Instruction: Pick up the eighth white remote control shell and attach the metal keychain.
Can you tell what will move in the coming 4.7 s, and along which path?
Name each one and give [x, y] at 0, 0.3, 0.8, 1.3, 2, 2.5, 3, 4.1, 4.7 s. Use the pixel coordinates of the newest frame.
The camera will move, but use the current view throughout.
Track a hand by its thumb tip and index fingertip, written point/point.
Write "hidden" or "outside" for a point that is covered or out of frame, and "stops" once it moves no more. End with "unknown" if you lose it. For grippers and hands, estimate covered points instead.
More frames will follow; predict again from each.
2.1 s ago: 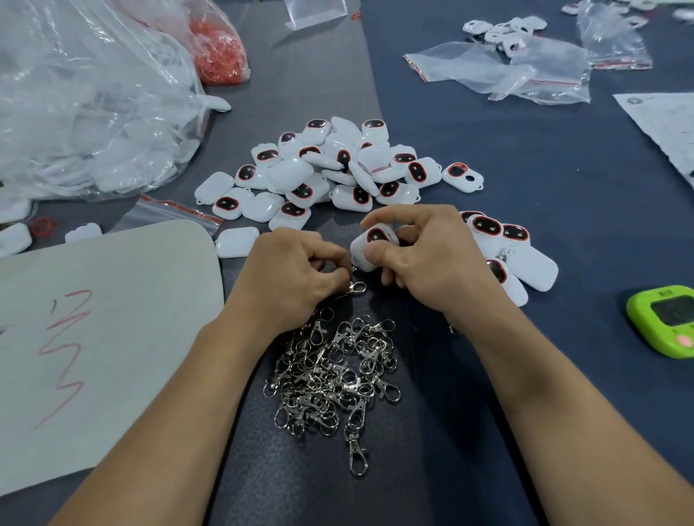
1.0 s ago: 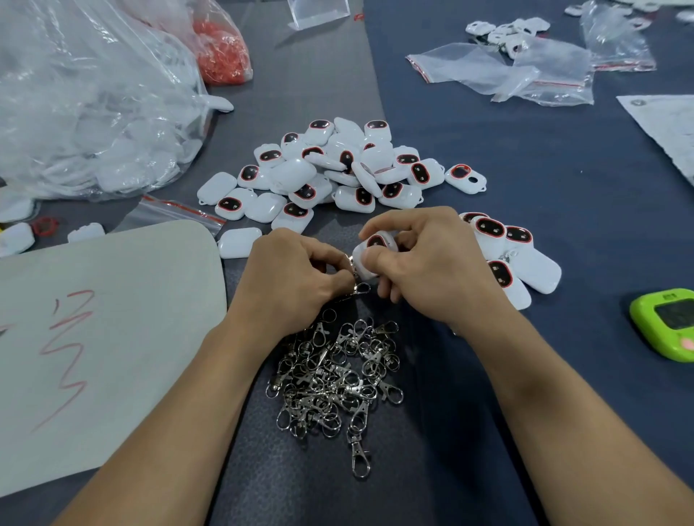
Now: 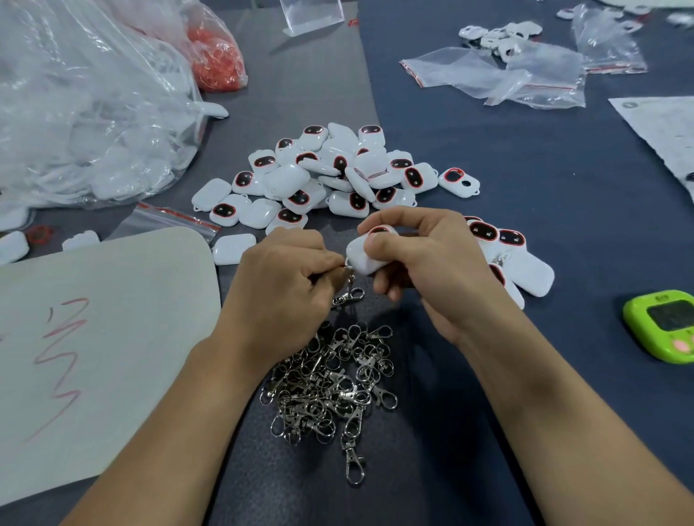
white remote control shell: [370, 249] [377, 239] [371, 242] [373, 234] [375, 237] [374, 239] [374, 234] [463, 223] [463, 223]
metal keychain clasp: [348, 270] [345, 244] [346, 260] [341, 238] [347, 243] [348, 256] [347, 239] [429, 281] hidden
metal keychain clasp: [349, 296] [349, 296] [349, 296] [349, 296] [349, 296] [349, 296] [349, 296] [349, 296] [349, 275]
left hand: [340, 265]/[340, 274] [355, 250]/[363, 238] [352, 262]/[345, 274] [349, 244]/[358, 233] [356, 252]/[364, 244] [352, 259]/[357, 272] [359, 246]/[369, 241] [360, 262]/[356, 264] [349, 281]/[357, 276]
right hand: [368, 247]/[362, 240] [373, 235]/[365, 224] [364, 242]/[361, 229] [371, 230]/[363, 219] [376, 231]/[363, 223] [373, 232]/[366, 222] [378, 231]/[365, 223] [457, 221]/[437, 202] [380, 236]/[387, 190]

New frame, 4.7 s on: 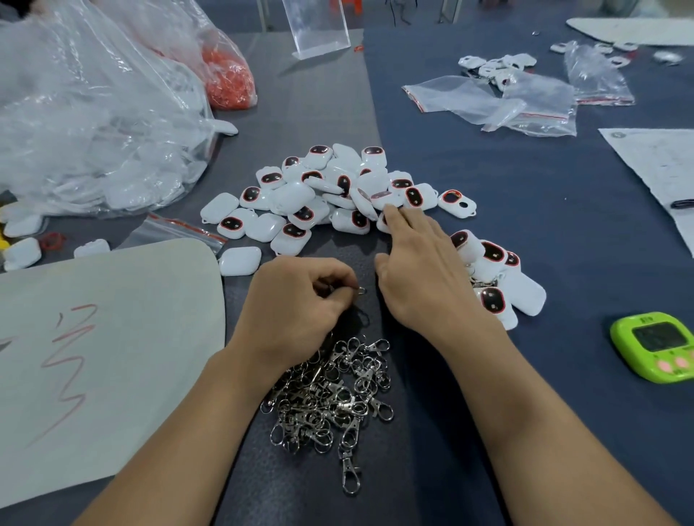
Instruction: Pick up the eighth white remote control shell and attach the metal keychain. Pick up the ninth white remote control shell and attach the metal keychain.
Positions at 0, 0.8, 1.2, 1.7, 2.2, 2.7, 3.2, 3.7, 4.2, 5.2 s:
white remote control shell: [387, 221] [388, 249] [373, 267] [383, 266] [389, 269] [390, 269] [385, 267] [391, 265] [389, 265] [385, 248]
metal keychain clasp: [349, 290] [357, 286] [309, 280] [332, 267] [349, 269] [346, 265] [341, 270] [353, 275] [349, 278] hidden
left hand: [349, 295]/[357, 291] [351, 285]/[348, 281] [338, 272]/[352, 257] [336, 258]/[337, 241] [346, 267]/[350, 249] [345, 268]/[348, 260] [344, 267]/[345, 263] [352, 271]/[359, 263] [345, 282]/[352, 276] [311, 263]/[313, 273]
right hand: [380, 253]/[387, 209] [372, 252]/[378, 236] [347, 269]/[340, 262] [352, 269]/[349, 269] [355, 260]/[352, 261] [352, 261]/[349, 264] [347, 271]/[343, 267] [359, 262]/[347, 260] [353, 264]/[345, 264] [372, 261]/[378, 228]

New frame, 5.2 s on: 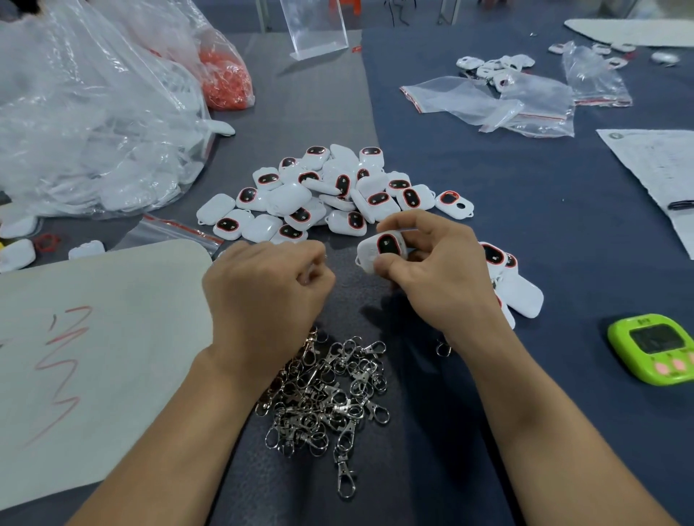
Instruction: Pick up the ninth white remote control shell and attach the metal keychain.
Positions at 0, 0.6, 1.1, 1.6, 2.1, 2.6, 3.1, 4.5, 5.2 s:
white remote control shell: [382, 249] [376, 259] [376, 271] [372, 274] [379, 260] [376, 259] [373, 257] [362, 261] [374, 251]
metal keychain clasp: hidden [355, 294] [349, 286] [352, 288] [353, 273] [347, 270] [345, 265] [344, 284] [346, 263]
left hand: [307, 264]/[308, 274] [360, 304]/[362, 295] [360, 302]/[366, 285] [356, 295]/[357, 288] [354, 277]/[353, 264] [353, 273]/[356, 268] [344, 272]/[347, 265] [348, 286]/[342, 296] [361, 273]/[360, 257]
right hand: [369, 262]/[374, 229] [371, 268]/[372, 243] [377, 277]/[366, 259] [370, 273]/[360, 260] [381, 266]/[377, 250] [378, 264]/[372, 248] [375, 261]/[369, 242] [356, 263]/[349, 249] [375, 250]/[369, 236]

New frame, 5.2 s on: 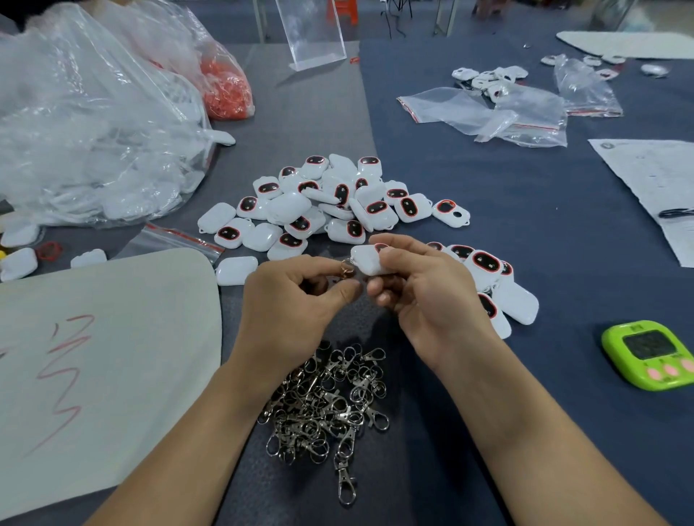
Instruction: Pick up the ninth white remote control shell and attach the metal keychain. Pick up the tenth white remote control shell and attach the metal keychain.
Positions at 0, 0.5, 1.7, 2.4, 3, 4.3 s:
white remote control shell: [373, 259] [371, 264] [380, 262] [382, 267] [395, 281] [453, 256]
metal keychain clasp: [346, 271] [347, 280] [350, 275] [359, 275] [369, 293] hidden
white remote control shell: [287, 246] [287, 246] [287, 246] [287, 246] [287, 246] [354, 268]
left hand: [360, 281]/[359, 265] [348, 283]/[344, 295] [354, 285]/[355, 275] [350, 266]/[358, 271] [342, 267]/[350, 270] [322, 253]/[319, 245]
right hand: [374, 258]/[368, 245] [371, 260]/[364, 246] [383, 255]/[370, 245] [389, 227]/[381, 260] [398, 233]/[398, 278] [349, 270]/[351, 265]

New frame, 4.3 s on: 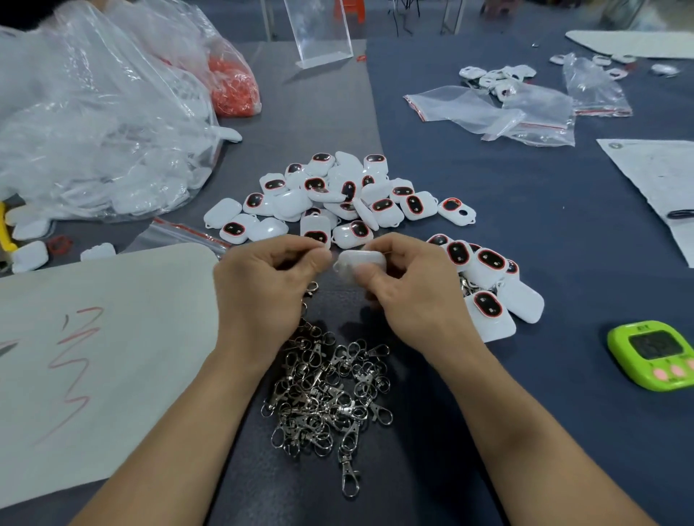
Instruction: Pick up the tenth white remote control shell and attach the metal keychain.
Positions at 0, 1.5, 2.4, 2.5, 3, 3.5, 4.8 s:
white remote control shell: [360, 264] [376, 270] [394, 260] [395, 261] [395, 262] [399, 261] [383, 272]
metal keychain clasp: [311, 287] [342, 303] [344, 302] [345, 303] [345, 300] [344, 303] [341, 297]
left hand: [329, 249]/[326, 241] [335, 260]/[341, 261] [351, 276]/[352, 264] [354, 276]/[355, 265] [347, 269]/[348, 257] [353, 279]/[357, 266] [346, 307]/[346, 300]
right hand: [355, 266]/[358, 261] [340, 280]/[341, 276] [355, 269]/[355, 272] [360, 268]/[358, 272] [354, 271]/[355, 271] [361, 271]/[356, 268] [385, 278]/[377, 267]

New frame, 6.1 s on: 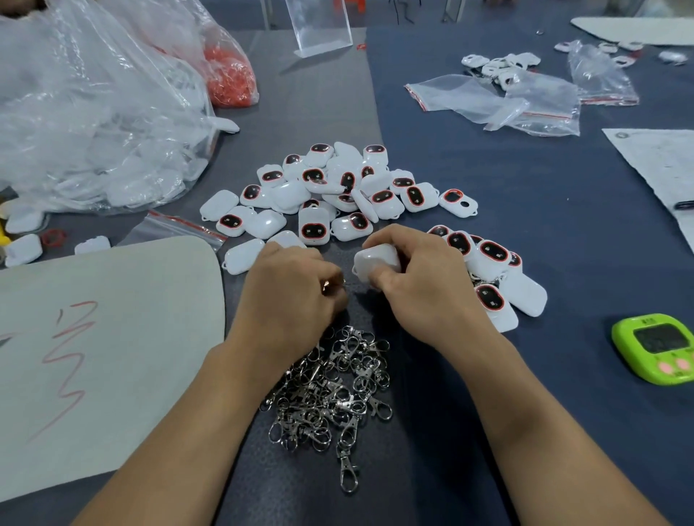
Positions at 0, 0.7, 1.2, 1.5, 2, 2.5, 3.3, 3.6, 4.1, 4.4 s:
white remote control shell: [376, 262] [365, 273] [364, 274] [361, 275] [371, 265] [377, 262] [375, 257] [371, 260] [377, 253] [365, 262]
metal keychain clasp: [331, 285] [331, 286] [336, 274] [336, 273] [344, 269] [352, 275] [344, 272] [343, 272] [347, 267] hidden
left hand: [341, 295]/[337, 290] [346, 295]/[349, 289] [345, 289]/[339, 292] [351, 284]/[344, 281] [341, 274]/[345, 263] [350, 270]/[347, 254] [356, 270]/[361, 259] [349, 279]/[356, 277] [357, 261]/[362, 253] [351, 283]/[344, 293]
right hand: [373, 266]/[362, 249] [365, 279]/[347, 261] [357, 277]/[348, 268] [356, 277]/[349, 273] [366, 274]/[356, 265] [376, 266]/[357, 261] [372, 262]/[356, 249] [368, 264]/[355, 255] [375, 254]/[357, 244] [362, 268]/[350, 261]

